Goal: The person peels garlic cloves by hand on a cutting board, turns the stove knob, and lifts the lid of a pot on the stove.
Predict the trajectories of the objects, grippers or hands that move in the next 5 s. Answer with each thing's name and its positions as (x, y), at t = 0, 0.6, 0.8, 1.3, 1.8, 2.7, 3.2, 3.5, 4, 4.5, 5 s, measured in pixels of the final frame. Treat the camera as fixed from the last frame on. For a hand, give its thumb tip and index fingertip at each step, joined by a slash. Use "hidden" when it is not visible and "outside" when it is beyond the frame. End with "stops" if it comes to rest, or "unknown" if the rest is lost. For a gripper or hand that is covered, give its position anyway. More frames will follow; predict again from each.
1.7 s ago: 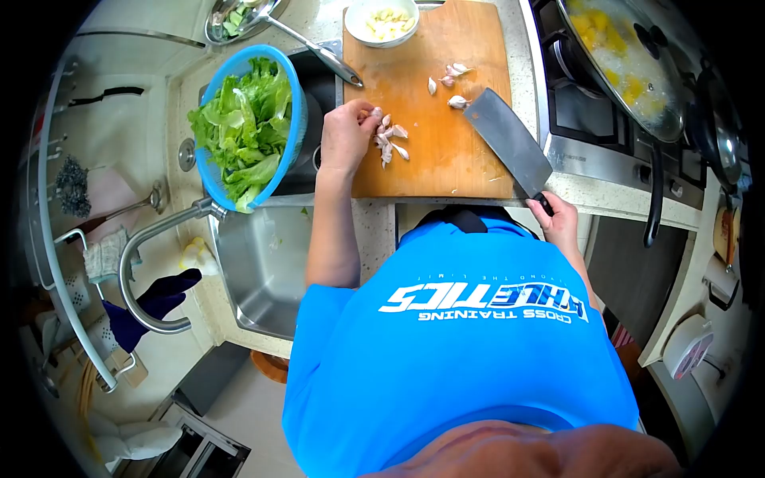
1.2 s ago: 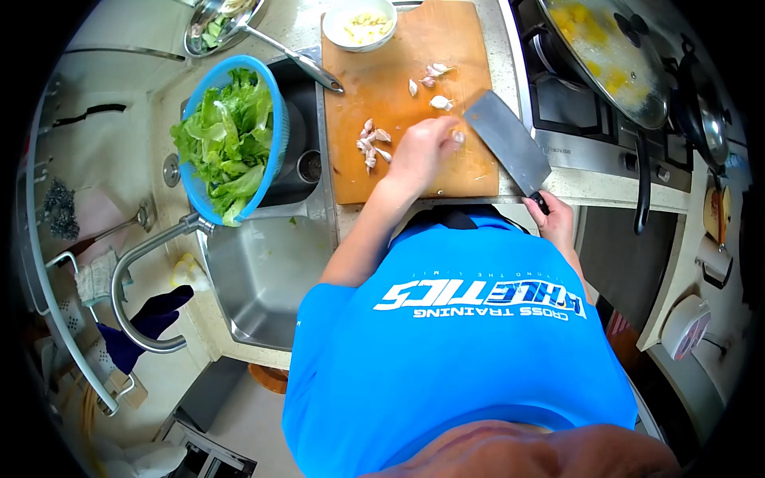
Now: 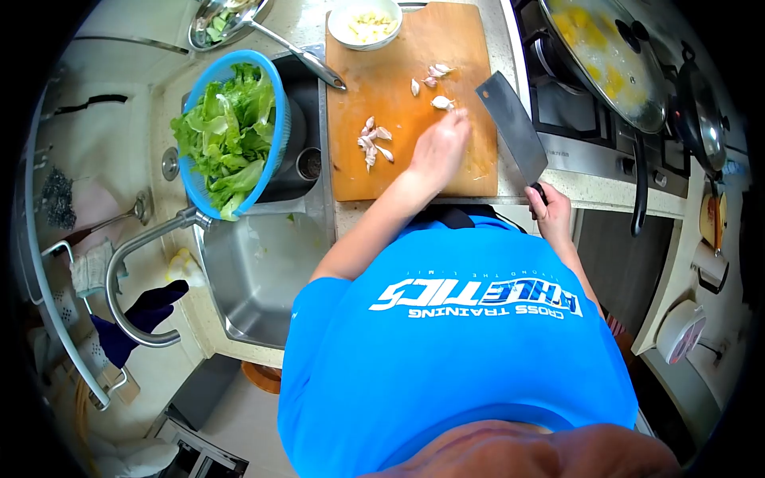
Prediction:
cleaver with black handle: (515, 129) (504, 143) (509, 145) (514, 147) (509, 140) (513, 144) (532, 145) (493, 155) (520, 141) (515, 144) (500, 121)
garlic clove: hidden (378, 118) (375, 121) (458, 103) stops
garlic clove: (384, 134) (384, 134) (384, 134) (384, 134) (384, 134) (427, 122) (469, 108) stops
left hand: (468, 136)/(466, 134) (372, 120)/(368, 115) (374, 123)/(371, 115) (448, 134)/(450, 120) (450, 160)/(450, 154) (423, 128)/(418, 122) (381, 128)/(377, 125) (397, 150)/(396, 147) (408, 106)/(408, 100) (421, 136)/(417, 129) (427, 144)/(425, 137)
right hand: (525, 190)/(528, 198) (518, 203)/(524, 206) (521, 205)/(527, 208) (527, 205)/(535, 204) (524, 203)/(531, 204) (522, 203)/(527, 210) (530, 210)/(539, 197) (517, 210)/(533, 208) (527, 201)/(535, 204) (524, 203)/(531, 202) (525, 174)/(540, 166)

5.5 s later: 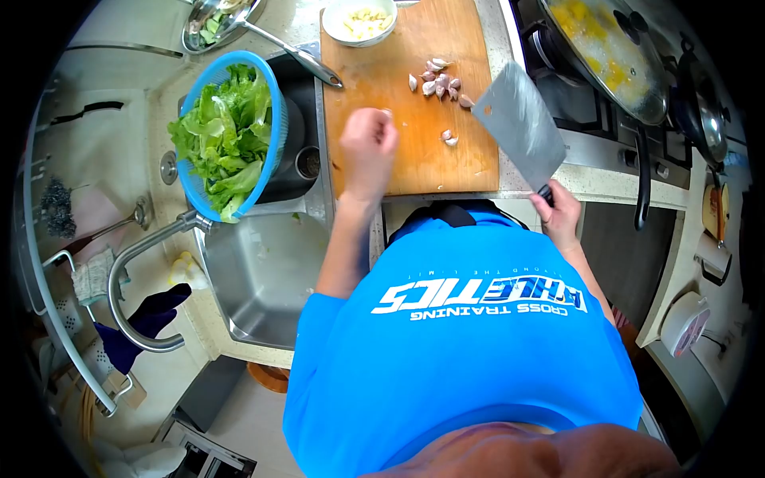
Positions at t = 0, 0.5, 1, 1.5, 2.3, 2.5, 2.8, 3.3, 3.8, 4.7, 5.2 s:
cleaver with black handle: (522, 129) (484, 150) (515, 133) (495, 150) (497, 155) (509, 153) (514, 150) (491, 149) (528, 137) (510, 146) (511, 150)
garlic clove: (447, 134) (446, 118) (445, 103) (447, 100) (447, 100) (447, 100) (447, 100) (447, 100) (447, 100) hidden hidden
long garlic clove: (385, 150) (385, 150) (385, 150) (385, 150) (413, 153) (451, 147) (430, 110) stops
left hand: (387, 123)/(385, 121) (333, 137)/(331, 139) (455, 131)/(455, 128) (355, 156)/(356, 147) (409, 161)/(407, 147) (446, 152)/(443, 137) (424, 129)/(419, 125) (386, 128)/(381, 128) (466, 173)/(465, 168) (395, 151)/(392, 147) (403, 130)/(407, 128)
right hand: (526, 194)/(537, 187) (514, 198)/(527, 189) (527, 193)/(536, 197) (518, 204)/(527, 200) (518, 213)/(527, 202) (524, 209)/(533, 201) (529, 207)/(540, 201) (516, 205)/(531, 205) (527, 200)/(532, 205) (523, 204)/(531, 205) (526, 210)/(537, 201)

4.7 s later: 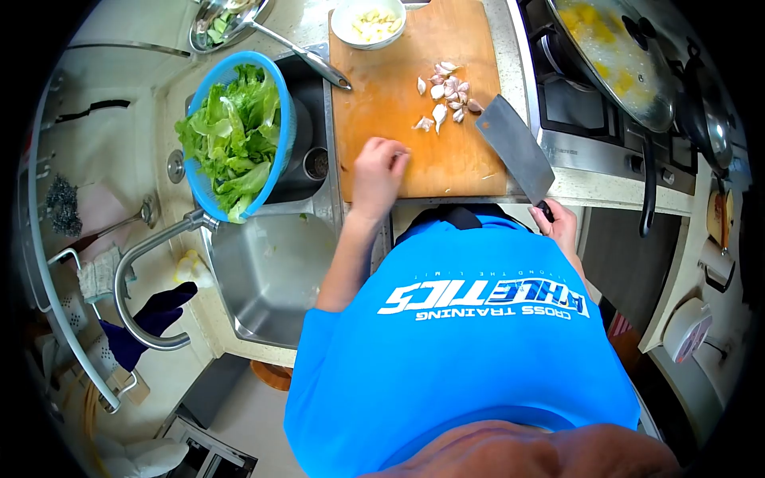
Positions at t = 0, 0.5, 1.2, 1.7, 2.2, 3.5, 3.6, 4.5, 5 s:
cleaver with black handle: (518, 151) (518, 155) (493, 174) (534, 151) (524, 147) (382, 154) (338, 204) (297, 246) (311, 268)
left hand: (403, 154)/(400, 150) (411, 134)/(416, 132) (373, 146)/(376, 143) (445, 145)/(445, 146) (428, 130)/(423, 124) (315, 237)/(316, 235) (282, 267)/(287, 265) (264, 279)/(258, 276) (279, 259)/(263, 266)
right hand: (530, 209)/(537, 210) (533, 215)/(543, 206) (519, 226)/(531, 222) (554, 205)/(546, 227) (559, 194)/(550, 227) (433, 180)/(453, 211) (379, 224)/(398, 241) (288, 248)/(296, 261) (318, 259)/(330, 272)

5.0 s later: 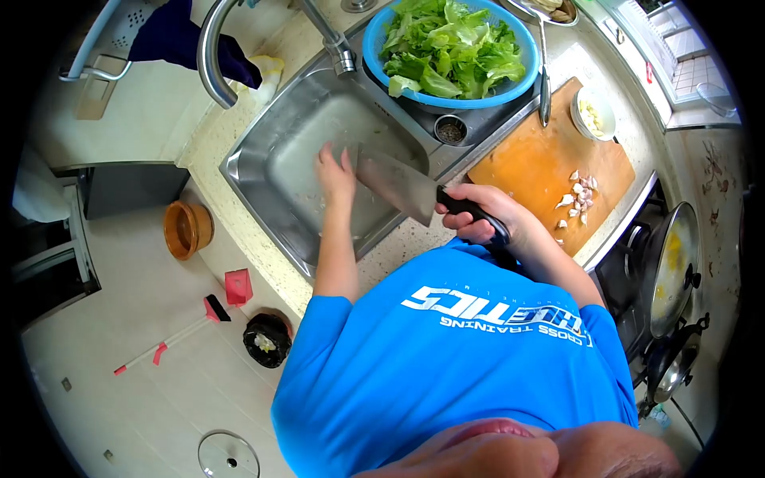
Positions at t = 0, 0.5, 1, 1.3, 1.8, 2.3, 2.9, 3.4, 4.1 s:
cleaver with black handle: (404, 188) (410, 172) (516, 184) (611, 203) (614, 184) (620, 186) (620, 202) stops
round stove knob: hidden hidden hidden hidden hidden (628, 410) (628, 410) (628, 410) (614, 395)
left hand: (349, 151)/(329, 140) (343, 170)/(336, 155) (351, 170)/(343, 173) (505, 174)/(506, 163) (573, 181)/(578, 178) (562, 182)/(565, 179) (566, 237)/(567, 226) (546, 331)/(552, 321) (479, 365)/(481, 357)
right hand: (450, 190)/(449, 209) (456, 223)/(458, 209) (558, 256)/(556, 249) (600, 241)/(602, 245) (601, 221)/(608, 225) (603, 261)/(603, 260) (591, 359)/(589, 359) (576, 379)/(574, 377) (609, 377)/(616, 380)

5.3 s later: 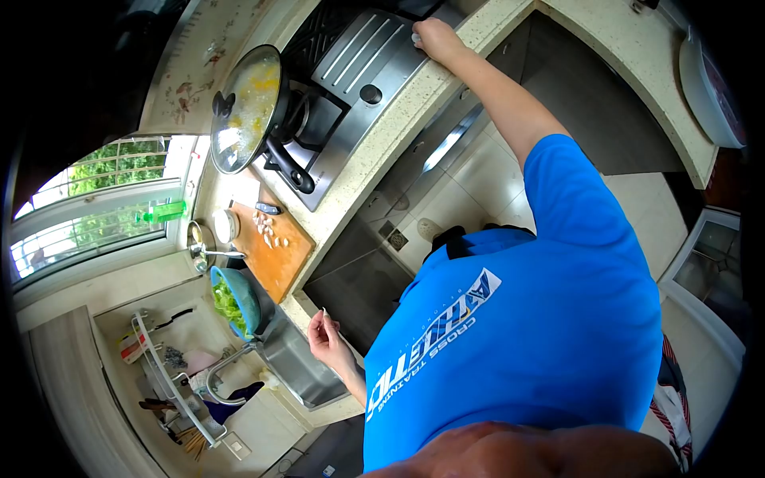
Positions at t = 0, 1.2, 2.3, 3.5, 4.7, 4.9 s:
left hand: (325, 317)/(323, 312) (281, 273)/(280, 270) (337, 287)/(337, 286) (345, 277)/(342, 276) (352, 281)/(344, 277) (346, 296)/(338, 290)
right hand: (420, 43)/(417, 33) (421, 43)/(413, 32) outside unknown

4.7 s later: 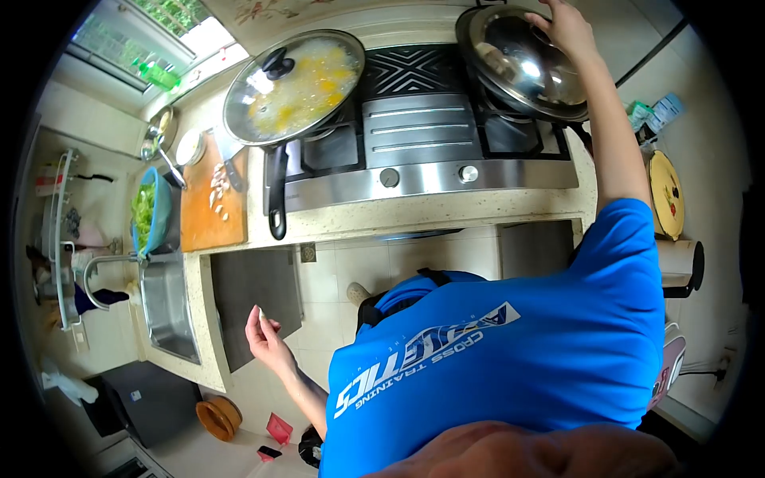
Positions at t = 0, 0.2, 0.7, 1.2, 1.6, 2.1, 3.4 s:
left hand: (261, 317)/(257, 307) (249, 321)/(246, 311) (227, 361)/(224, 354) (220, 366)/(219, 360) (214, 341)/(213, 335) (203, 294)/(202, 289) (166, 270)/(167, 265)
right hand: (531, 20)/(544, 9) (487, 58)/(490, 45) (342, 290)/(343, 279) (352, 246)/(358, 244) (366, 214)/(376, 209) (374, 179)/(400, 170) (276, 70)/(281, 51)

